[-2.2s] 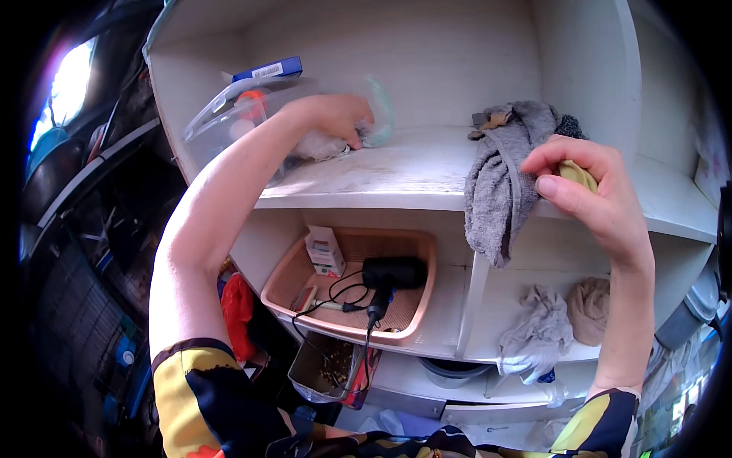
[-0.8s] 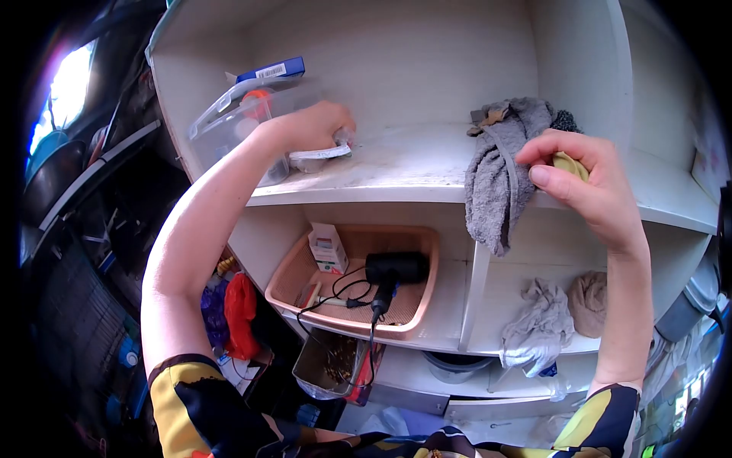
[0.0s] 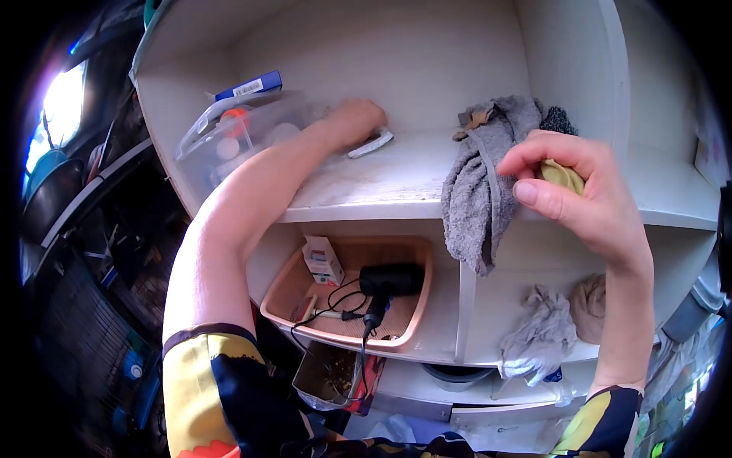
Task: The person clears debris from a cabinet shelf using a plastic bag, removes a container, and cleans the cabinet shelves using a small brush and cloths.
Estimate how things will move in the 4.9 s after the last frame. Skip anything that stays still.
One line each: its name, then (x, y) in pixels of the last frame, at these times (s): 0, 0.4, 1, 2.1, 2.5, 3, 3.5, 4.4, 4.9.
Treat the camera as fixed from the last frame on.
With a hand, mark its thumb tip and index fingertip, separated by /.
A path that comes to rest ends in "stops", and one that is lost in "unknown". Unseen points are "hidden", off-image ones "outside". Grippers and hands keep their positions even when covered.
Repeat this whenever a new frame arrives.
crumpled clear plastic bag: (364, 137) (376, 130) (354, 147) (312, 137) (335, 159) (325, 160) (329, 150) (590, 171) hidden
small yellow cloth: (562, 176) (561, 173) (561, 170) (559, 173) (563, 176) (562, 165) (578, 163) (574, 426) outside
left hand: (371, 130)/(379, 126) (375, 129)/(378, 128) (372, 138)/(367, 145) (323, 119)/(322, 104) (363, 154)/(370, 142) (332, 169)/(340, 161) (335, 162)/(343, 149) (601, 129)/(591, 90) unknown
right hand: (524, 192)/(515, 178) (525, 188)/(515, 174) (522, 180)/(513, 172) (518, 186)/(512, 175) (526, 189)/(515, 178) (524, 177)/(509, 165) (538, 166)/(520, 151) (561, 418)/(557, 407) unknown

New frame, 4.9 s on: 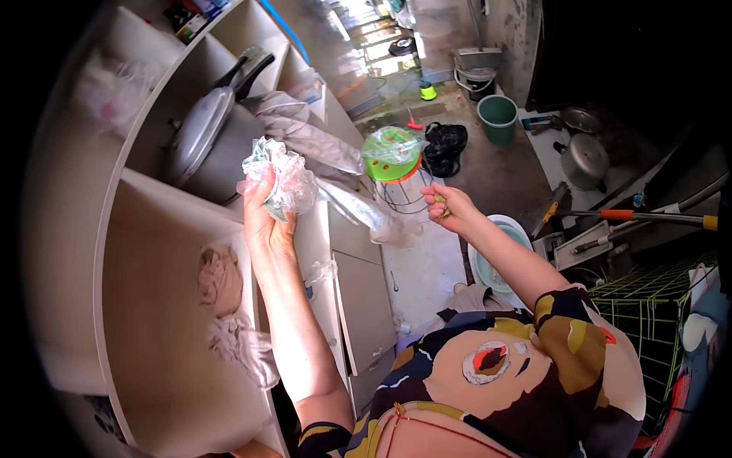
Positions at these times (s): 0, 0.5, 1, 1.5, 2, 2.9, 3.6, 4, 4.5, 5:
crumpled clear plastic bag: (281, 177) (374, 112) (369, 73) (402, 44) (420, 39) (464, 33) hidden hidden hidden hidden
small yellow cloth: (443, 206) (476, 144) (458, 92) (488, 45) hidden hidden hidden hidden (422, 48) (352, 131)
long-handled metal dustpan: (477, 60) (477, 60) (477, 60) (477, 60) (476, 50) (485, 49) (463, 20) (461, 35) (438, 21) hidden
left hand: (268, 168)/(266, 153) (366, 102)/(367, 96) (365, 65)/(368, 61) (399, 38)/(401, 38) (417, 35)/(418, 35) (463, 25)/(454, 30) (424, 30)/(434, 32) (390, 34)/(400, 31) (367, 51)/(372, 53) (376, 162)/(361, 165)
right hand: (432, 183)/(425, 192) (485, 121)/(459, 125) (460, 76)/(450, 78) (482, 34)/(482, 34) (470, 16)/(477, 15) (491, 25)/(494, 27) (471, 9)/(475, 13) (469, 15)/(474, 19) (410, 44)/(410, 51) (349, 127)/(335, 143)

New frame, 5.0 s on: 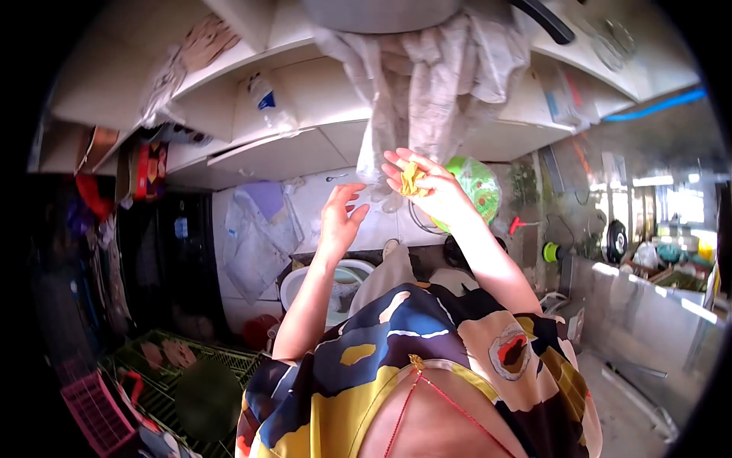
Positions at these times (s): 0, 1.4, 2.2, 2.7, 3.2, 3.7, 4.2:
small yellow cloth: (413, 180) (143, 204) (52, 208) hidden hidden hidden hidden
left hand: (365, 209)/(363, 186) (140, 217)/(136, 206) (43, 199)/(44, 203) unknown
right hand: (418, 177)/(399, 151) (153, 198)/(142, 201) (60, 165)/(56, 166) unknown

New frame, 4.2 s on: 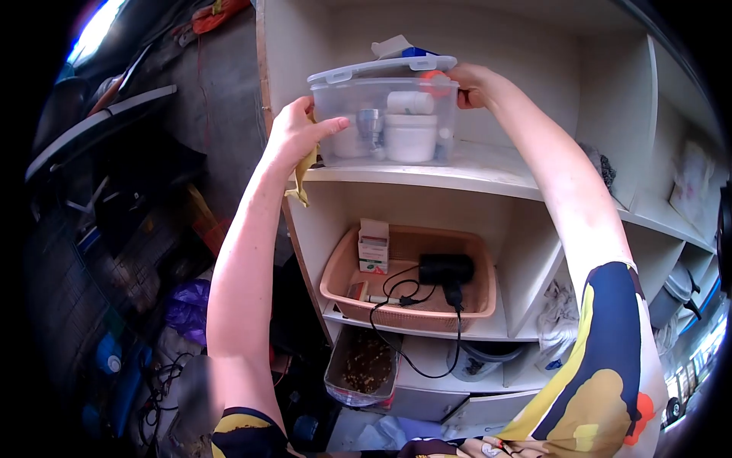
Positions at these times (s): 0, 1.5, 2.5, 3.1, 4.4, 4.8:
small yellow cloth: (304, 166) hidden hidden (562, 398) (585, 361) (473, 328)
clear lidded plastic container with supplies: (384, 114) hidden (603, 400) (591, 371) (593, 358) (593, 358)

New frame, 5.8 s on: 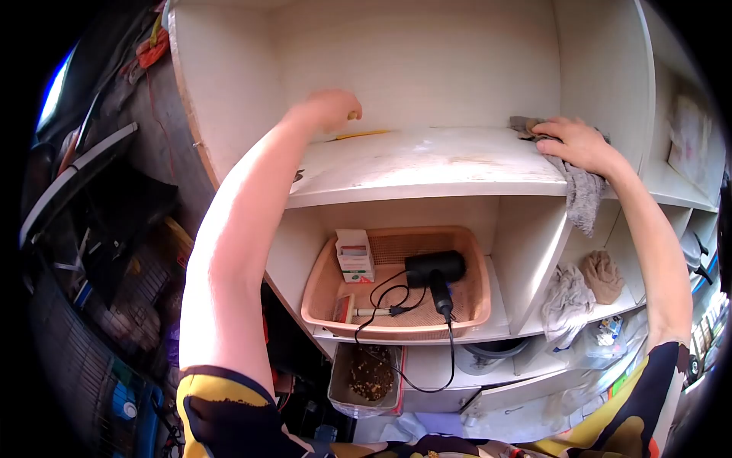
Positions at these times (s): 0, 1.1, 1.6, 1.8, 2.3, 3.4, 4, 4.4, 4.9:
small yellow cloth: (352, 114) (344, 110) (479, 156) (553, 244) hidden (465, 371) (420, 379) (446, 380) hidden
small yellow brush: (358, 134) (348, 113) (524, 140) (585, 217) (607, 340) (527, 355) (611, 235) (636, 225) (578, 327)
left hand: (334, 119)/(350, 114) (346, 115)/(348, 113) (512, 111)/(519, 126) (589, 206)/(586, 214) (591, 356)/(585, 346) (458, 336)/(483, 345) (435, 355)/(440, 353) (464, 354)/(465, 354) (543, 342)/(554, 329)
right hand: (542, 147)/(541, 131) (543, 144)/(541, 134) (565, 164)/(536, 171) (570, 260)/(556, 277) (595, 350)/(596, 331) (559, 329)/(548, 336) (620, 269)/(622, 254) (646, 239)/(644, 228) (591, 328)/(588, 329)

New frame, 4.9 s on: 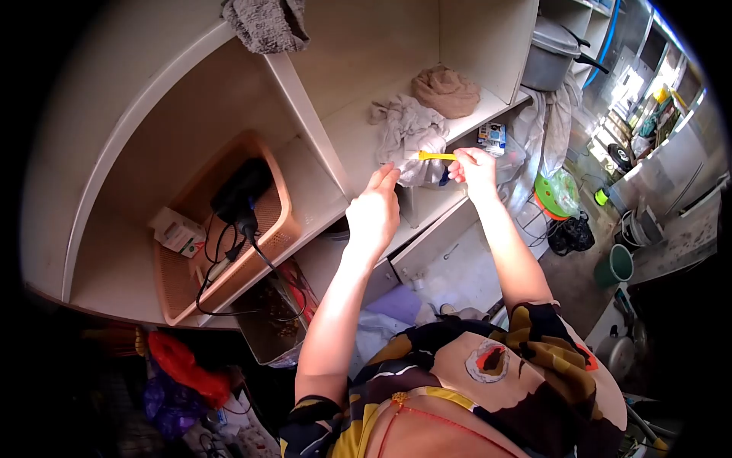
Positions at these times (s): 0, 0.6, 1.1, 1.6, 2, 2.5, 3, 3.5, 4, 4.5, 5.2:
small yellow cloth: hidden hidden hidden hidden hidden (241, 336) (56, 306) (48, 253) (47, 245) (50, 254) (52, 270)
gray terry towel: (265, 23) (265, 23) (265, 23) (265, 23) (265, 23) (265, 23) outside outside (197, 29) (80, 192) (60, 224)
small yellow brush: (438, 156) (437, 159) (433, 158) (463, 154) (360, 141) (240, 265) (240, 265) (240, 265) (240, 265) (240, 265) hidden
left hand: (389, 196)/(394, 175) (387, 189)/(395, 169) (386, 189)/(394, 168) (385, 189)/(394, 169) (385, 216)/(387, 185) (248, 323)/(236, 296) (53, 287)/(46, 274) (48, 245)/(47, 236) (45, 243)/(45, 232) (42, 248)/(42, 239) (37, 255)/(37, 249)
right hand: (457, 150)/(454, 152) (450, 179)/(450, 173) (461, 148)/(456, 151) (484, 142)/(481, 145) (374, 124)/(365, 124) (157, 60)/(132, 44) outside outside (159, 49)/(170, 32) (61, 213)/(64, 208) (52, 247)/(50, 253)

